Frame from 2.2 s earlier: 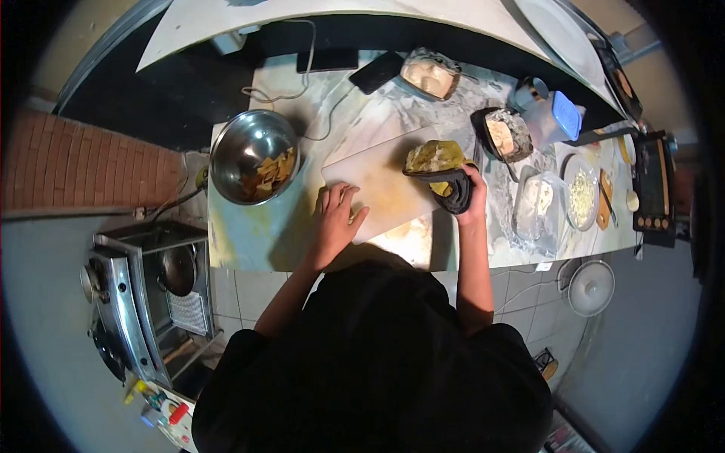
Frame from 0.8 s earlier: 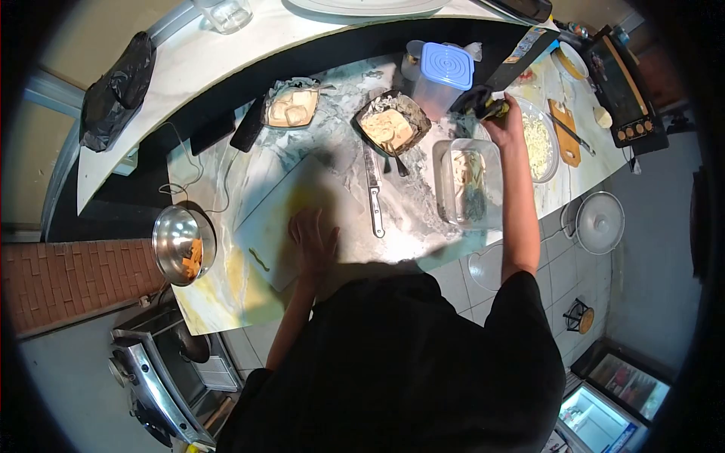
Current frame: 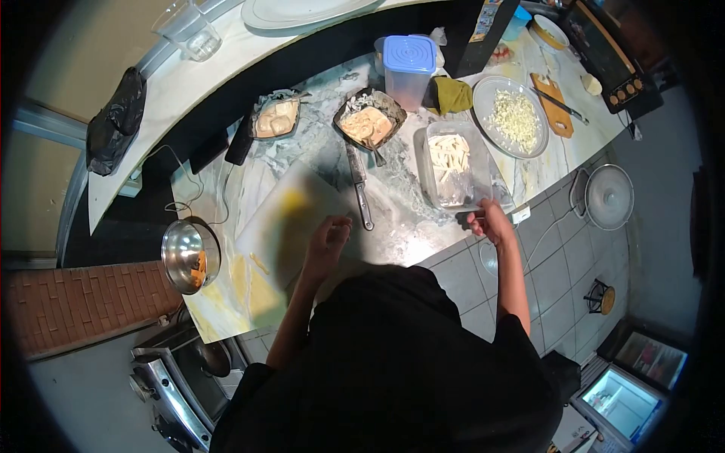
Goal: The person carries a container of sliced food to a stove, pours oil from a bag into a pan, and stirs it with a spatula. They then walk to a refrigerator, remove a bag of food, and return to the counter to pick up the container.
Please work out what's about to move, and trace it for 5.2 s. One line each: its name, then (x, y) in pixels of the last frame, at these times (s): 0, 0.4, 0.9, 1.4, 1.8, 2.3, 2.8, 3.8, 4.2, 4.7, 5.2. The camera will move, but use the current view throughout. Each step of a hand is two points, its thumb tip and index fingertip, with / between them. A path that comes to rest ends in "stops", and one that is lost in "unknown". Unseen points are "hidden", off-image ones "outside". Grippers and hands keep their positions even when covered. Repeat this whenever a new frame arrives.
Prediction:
clear plastic container of white food strips: (455, 166) (405, 212) (282, 214) (282, 204) (279, 211) (275, 215) (268, 210) (268, 206) (273, 208) (265, 203) (270, 201)
left hand: (347, 228)/(348, 222) (316, 249)/(320, 238) (291, 262)/(255, 245) (285, 255)/(258, 235) (279, 253)/(261, 240) (269, 257)/(258, 243) (276, 261)/(258, 241) (272, 253)/(262, 236) (276, 257)/(267, 240) (270, 260)/(258, 240) (271, 257)/(257, 238)
right hand: (480, 203)/(478, 195) (462, 243)/(447, 216) (322, 231)/(308, 216) (314, 228)/(306, 211) (309, 228)/(306, 230) (301, 231)/(303, 234) (304, 233)/(294, 216) (301, 229)/(300, 230) (307, 227)/(299, 216) (305, 228)/(296, 213) (309, 227)/(300, 206)

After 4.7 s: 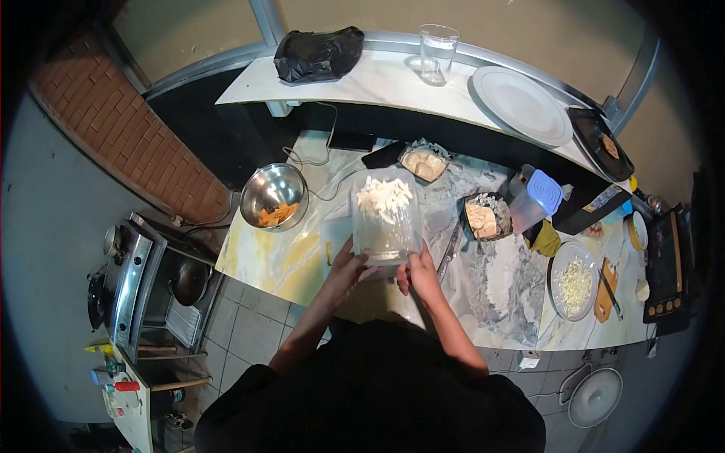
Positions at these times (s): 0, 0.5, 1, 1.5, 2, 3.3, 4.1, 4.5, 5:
clear plastic container of white food strips: (385, 215) (385, 217) (384, 230) (385, 219) (382, 223) (379, 230) stops
left hand: (366, 255)/(362, 235) (364, 255)/(359, 233) (365, 263)/(359, 242) (365, 256)/(357, 232) (366, 261)/(358, 236) (364, 266)/(350, 246) stops

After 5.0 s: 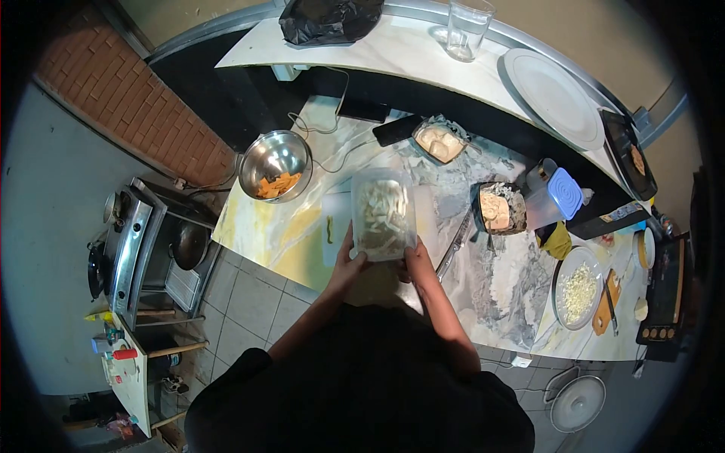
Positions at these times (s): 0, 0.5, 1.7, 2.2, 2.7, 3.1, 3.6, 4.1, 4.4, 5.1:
clear plastic container of white food strips: (383, 213) (385, 208) (412, 215) (367, 219) (248, 260) (163, 314) (136, 349) (109, 352) (103, 356) (92, 357)
left hand: (367, 256)/(354, 223) (369, 245)/(357, 219) (358, 251)/(365, 249) (310, 261)/(320, 258) (222, 322)/(231, 314) (171, 369)/(177, 362) (155, 389)/(161, 383) (114, 364)/(119, 366) (108, 367)/(111, 368) (95, 371)/(97, 366)
right hand: (406, 249)/(404, 228) (408, 240)/(404, 226) (457, 223)/(440, 212) (421, 216)/(399, 208) (275, 235)/(265, 235) (168, 299)/(167, 298) (132, 335)/(137, 335) (110, 344)/(110, 335) (100, 336)/(102, 336) (93, 343)/(95, 346)

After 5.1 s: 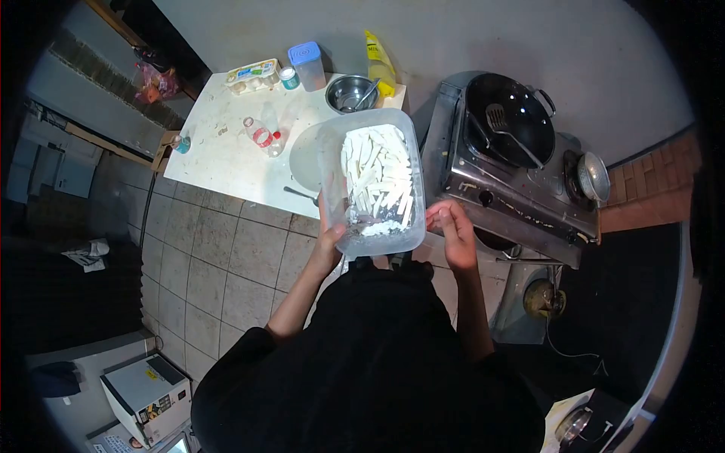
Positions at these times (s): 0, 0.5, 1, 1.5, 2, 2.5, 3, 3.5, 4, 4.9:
clear plastic container of white food strips: (373, 181) (372, 170) (400, 162) (429, 147) (447, 147) (436, 146) (431, 147) (423, 149) (431, 147) (468, 155)
slotted metal spatula: (507, 133) (507, 133) (507, 133) (507, 133) (512, 132) (510, 129) (516, 115) (532, 121) (512, 108) (539, 115)
left hand: (343, 225)/(334, 180) (344, 200)/(340, 176) (370, 184)/(367, 164) (408, 173)/(395, 157) (434, 171)/(413, 157) (424, 172)/(402, 157) (418, 175)/(401, 159) (413, 177)/(396, 165) (425, 175)/(408, 167) (471, 186)/(454, 180)
right hand: (441, 210)/(431, 215) (429, 197)/(421, 205) (489, 201)/(490, 194) (546, 178)/(553, 171) (540, 166)/(545, 162) (539, 164)/(542, 162) (538, 115)/(537, 115) (551, 108)/(553, 112) (534, 100)/(530, 102) (552, 106)/(552, 107)

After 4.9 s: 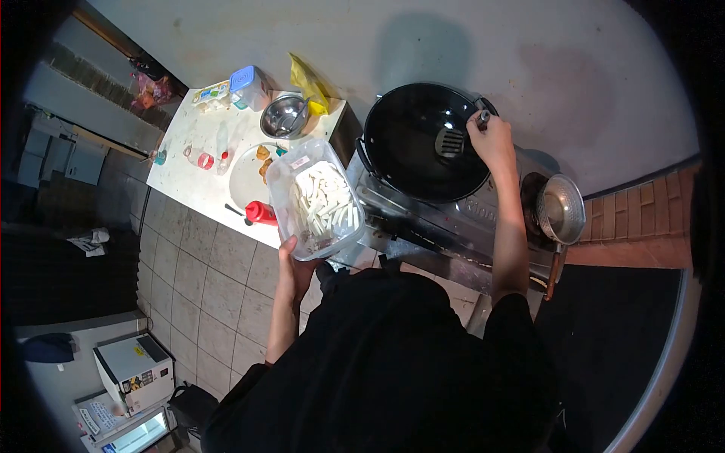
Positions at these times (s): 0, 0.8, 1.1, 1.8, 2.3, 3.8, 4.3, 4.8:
clear plastic container of white food strips: (315, 198) (307, 199) (281, 184) (226, 140) (176, 166) (236, 178) (242, 180) (242, 180)
slotted metal spatula: (460, 133) (438, 118) (450, 133) (454, 128) (294, 91) (292, 123) stops
yellow cooking oil pouch: (309, 85) (309, 85) (309, 85) (309, 85) (309, 85) (309, 85) (309, 82) (299, 57)
left hand: (290, 238)/(308, 221) (286, 239)/(299, 221) (259, 221)/(268, 202) (200, 167)/(217, 158) (163, 191)/(177, 182) (222, 192)/(220, 184) (231, 197)/(228, 193) (202, 190)/(203, 185)
right hand: (474, 120)/(475, 122) (455, 142)/(452, 136) (463, 154)/(460, 147) (477, 154)/(473, 149) (290, 98)/(290, 99) (296, 123)/(301, 121) (303, 84)/(315, 81) (300, 48)/(305, 45)

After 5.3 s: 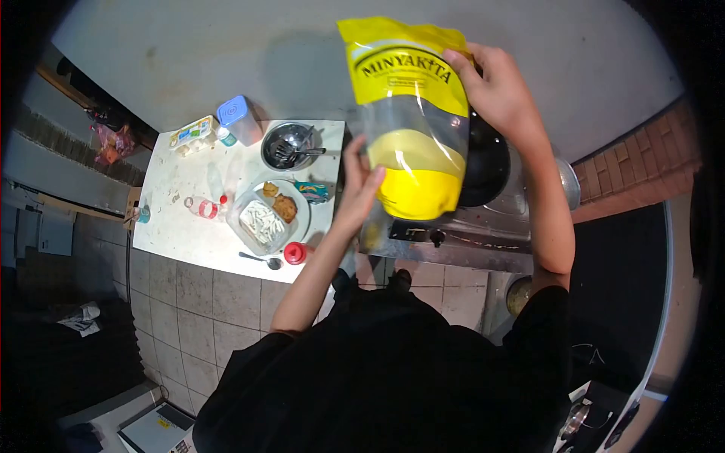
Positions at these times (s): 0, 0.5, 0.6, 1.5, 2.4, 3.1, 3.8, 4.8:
yellow cooking oil pouch: (410, 119) (505, 179) (507, 178) (508, 159) (505, 135) (509, 125) (520, 125) (519, 125)
left hand: (381, 165)/(366, 138) (497, 210)/(519, 212) (502, 206)/(524, 208) (510, 183)/(533, 175) (508, 162)/(529, 147) (510, 154)/(530, 140) (526, 144)/(553, 140) (531, 155)/(549, 143)
right hand: (452, 53)/(449, 51) (504, 125)/(511, 127) (498, 124)/(506, 129) (482, 118)/(490, 117) (475, 95)/(481, 96) (480, 91)/(485, 93) (487, 104)/(493, 108) (478, 90)/(482, 95)

